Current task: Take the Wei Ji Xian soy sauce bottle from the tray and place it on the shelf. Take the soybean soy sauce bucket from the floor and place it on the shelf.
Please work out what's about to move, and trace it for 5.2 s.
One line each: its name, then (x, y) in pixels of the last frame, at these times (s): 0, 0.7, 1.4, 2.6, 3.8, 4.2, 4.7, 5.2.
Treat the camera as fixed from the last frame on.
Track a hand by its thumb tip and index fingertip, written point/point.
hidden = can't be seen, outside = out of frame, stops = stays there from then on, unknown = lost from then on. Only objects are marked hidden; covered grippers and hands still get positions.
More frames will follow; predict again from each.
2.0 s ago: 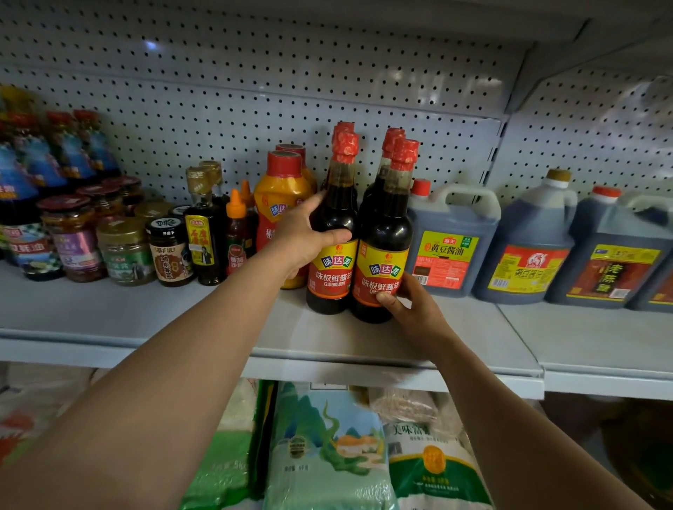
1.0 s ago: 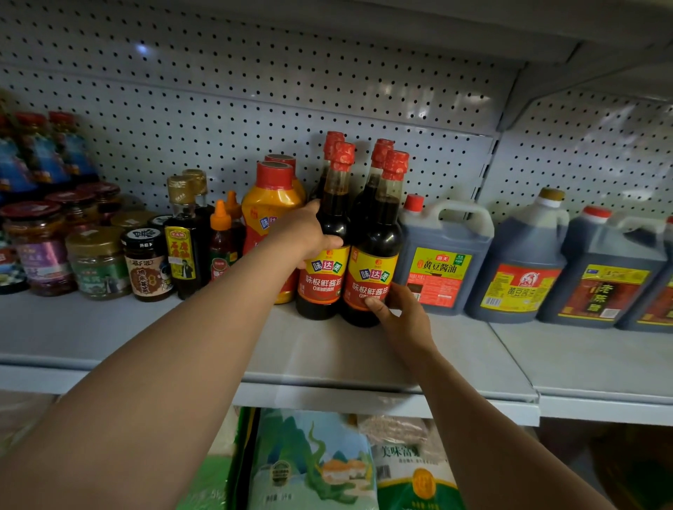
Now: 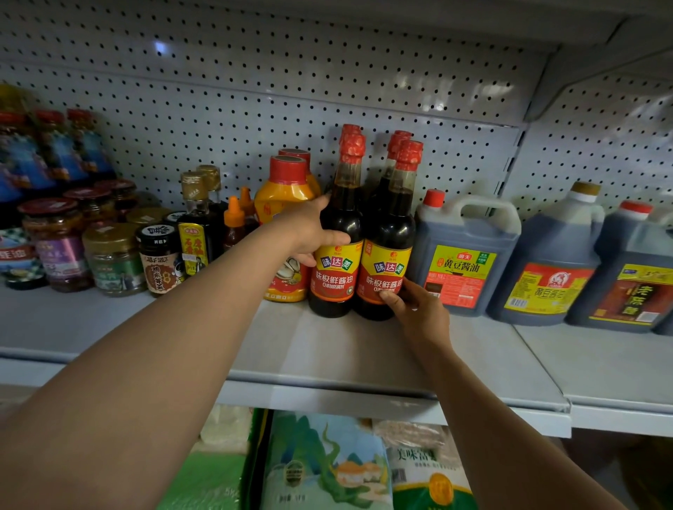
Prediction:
left hand: (347, 240)/(331, 196) (348, 240)/(332, 194) (345, 242)/(326, 193) (331, 348)/(304, 277) outside outside outside outside
right hand: (383, 289)/(394, 277) (382, 288)/(391, 278) (383, 293)/(395, 291) (385, 336)/(412, 316) outside outside outside outside

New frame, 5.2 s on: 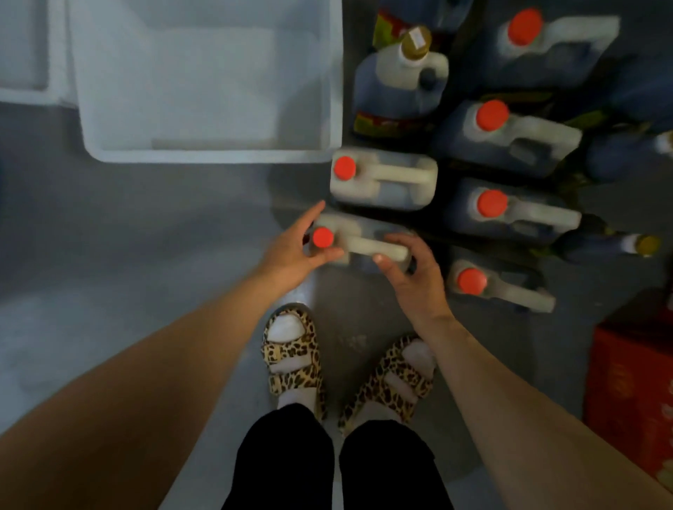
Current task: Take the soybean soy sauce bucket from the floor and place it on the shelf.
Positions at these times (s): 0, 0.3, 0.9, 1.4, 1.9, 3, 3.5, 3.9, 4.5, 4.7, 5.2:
red-capped soy sauce jug: (360, 244) (358, 240) (472, 184) hidden hidden hidden hidden hidden hidden hidden hidden
left hand: (340, 256)/(322, 207) (347, 246)/(330, 204) (429, 78)/(400, 16) unknown

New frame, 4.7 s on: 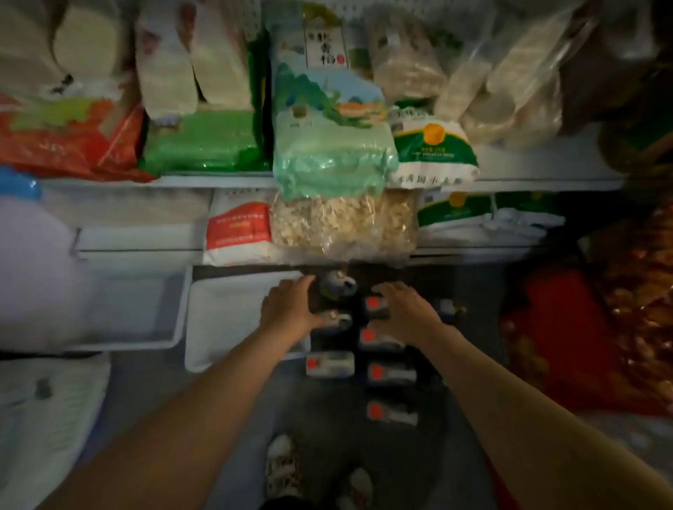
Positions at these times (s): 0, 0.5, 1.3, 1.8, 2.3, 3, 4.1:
red-capped soy sauce jug: (330, 365) (330, 365) (324, 360) (320, 339) (559, 34) outside outside
left hand: (331, 319)/(311, 275) (322, 367)/(308, 345) (324, 370)/(317, 350) (324, 347)/(311, 323) (481, 95)/(436, 3) outside outside
right hand: (369, 324)/(375, 287) (342, 365)/(350, 350) (331, 365)/(340, 362) (332, 340)/(348, 336) (527, 24)/(552, 47) outside outside

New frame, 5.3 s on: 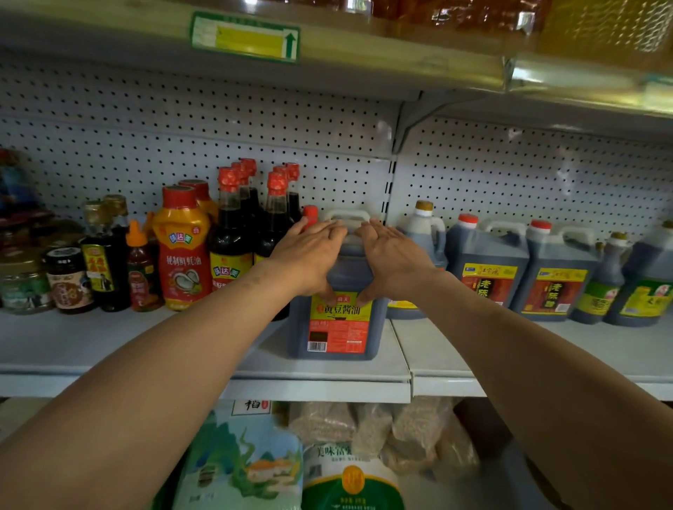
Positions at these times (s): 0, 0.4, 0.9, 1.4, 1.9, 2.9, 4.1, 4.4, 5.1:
red-capped soy sauce jug: (339, 303) (340, 299) (338, 299) (338, 295) (338, 283) stops
red-capped soy sauce jug: (343, 218) (339, 213) (342, 214) (343, 213) (344, 207) (341, 208) (335, 204) (335, 204) hidden
left hand: (338, 307)/(342, 222) (337, 296)/(344, 213) (338, 297)/(341, 232) (340, 298)/(340, 232) (340, 284)/(340, 224) (340, 287)/(345, 223) (340, 272)/(339, 207) (322, 343)/(316, 286) outside
right hand: (354, 304)/(360, 229) (354, 297)/(360, 207) (355, 295)/(358, 213) (354, 294)/(359, 215) (354, 282)/(355, 220) (354, 283)/(356, 220) (361, 290)/(377, 217) (370, 353)/(383, 289) outside

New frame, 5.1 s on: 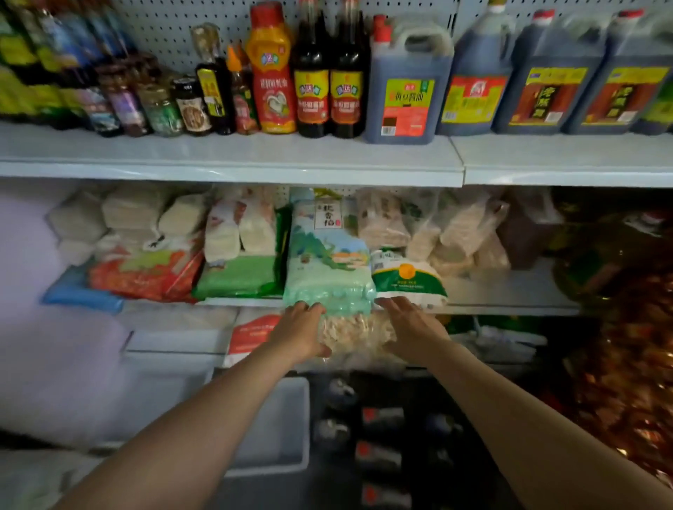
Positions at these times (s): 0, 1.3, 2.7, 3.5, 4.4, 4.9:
gold-capped soy sauce jug: (331, 432) (329, 429) (326, 386) (405, 200) (530, 80) (505, 88)
left hand: (333, 353)/(324, 309) (326, 434)/(318, 417) (323, 361)/(321, 367) (425, 170)/(408, 134) (526, 71)/(495, 30) (506, 76)/(480, 35)
right hand: (384, 343)/(377, 296) (335, 428)/(340, 423) (335, 359)/(342, 372) (438, 118)/(446, 160) (548, 15)/(530, 50) (505, 116)/(521, 73)

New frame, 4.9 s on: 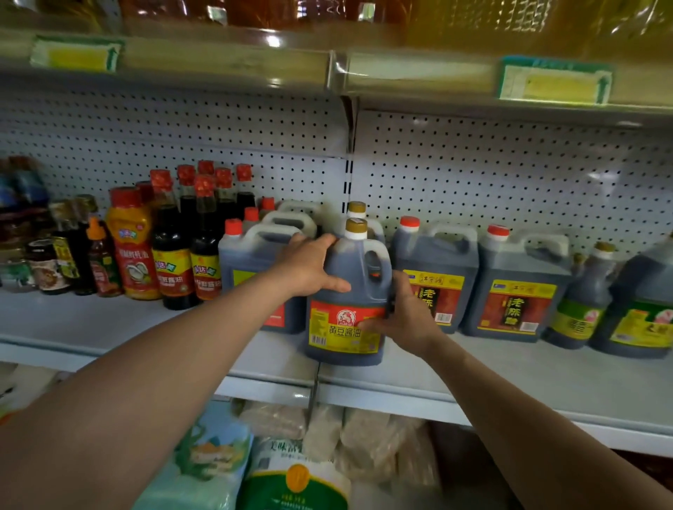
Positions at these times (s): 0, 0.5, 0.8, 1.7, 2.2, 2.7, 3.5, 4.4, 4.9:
gold-capped soy sauce jug: (349, 301) (345, 287) (344, 282) (326, 287) (326, 287) hidden hidden hidden hidden
left hand: (351, 288)/(333, 240) (346, 273)/(332, 234) (347, 268)/(331, 231) (171, 446)/(186, 392) outside/(140, 482) outside outside outside outside
right hand: (361, 327)/(381, 280) (354, 306)/(374, 267) (355, 302)/(374, 263) (221, 461)/(248, 400) outside/(201, 478) outside outside outside outside

